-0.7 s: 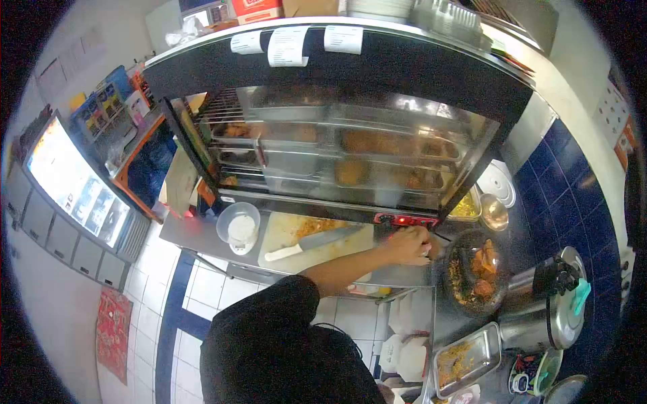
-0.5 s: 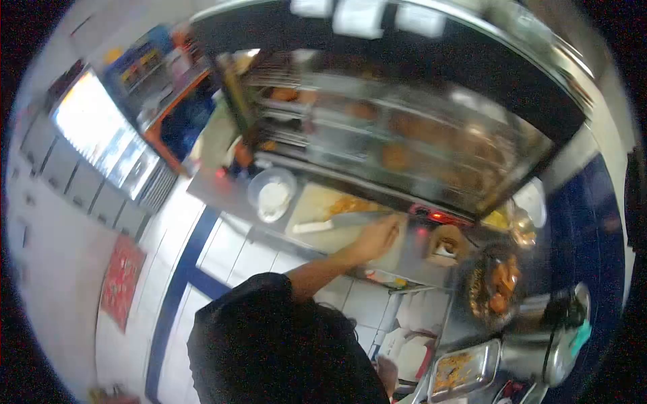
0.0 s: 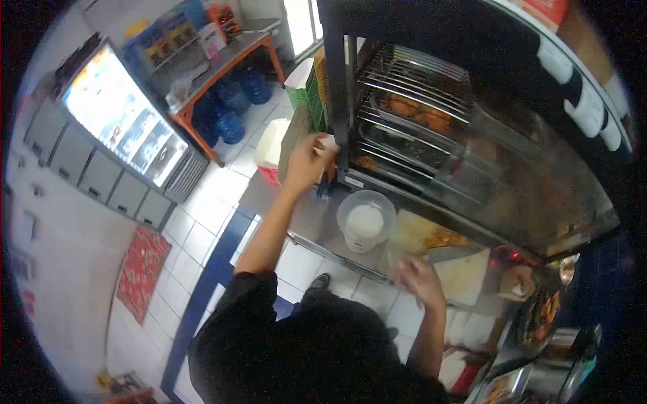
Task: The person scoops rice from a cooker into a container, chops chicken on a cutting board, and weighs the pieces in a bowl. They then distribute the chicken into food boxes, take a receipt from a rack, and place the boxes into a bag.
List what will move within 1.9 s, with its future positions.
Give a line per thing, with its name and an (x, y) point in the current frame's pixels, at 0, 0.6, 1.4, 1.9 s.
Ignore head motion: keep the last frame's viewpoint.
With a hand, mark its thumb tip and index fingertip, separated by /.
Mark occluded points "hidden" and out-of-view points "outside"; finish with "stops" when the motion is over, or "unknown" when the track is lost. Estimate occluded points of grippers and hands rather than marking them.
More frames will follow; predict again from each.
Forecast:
orange and blue flat food box: (328, 175) (325, 148) (295, 135) (455, 310)
left hand: (329, 143)/(322, 135) (322, 155)/(323, 146) (278, 157)/(278, 144) (424, 329)/(438, 310)
right hand: (401, 262)/(400, 264) (320, 168)/(323, 175) (314, 190)/(339, 171) (423, 347)/(452, 355)

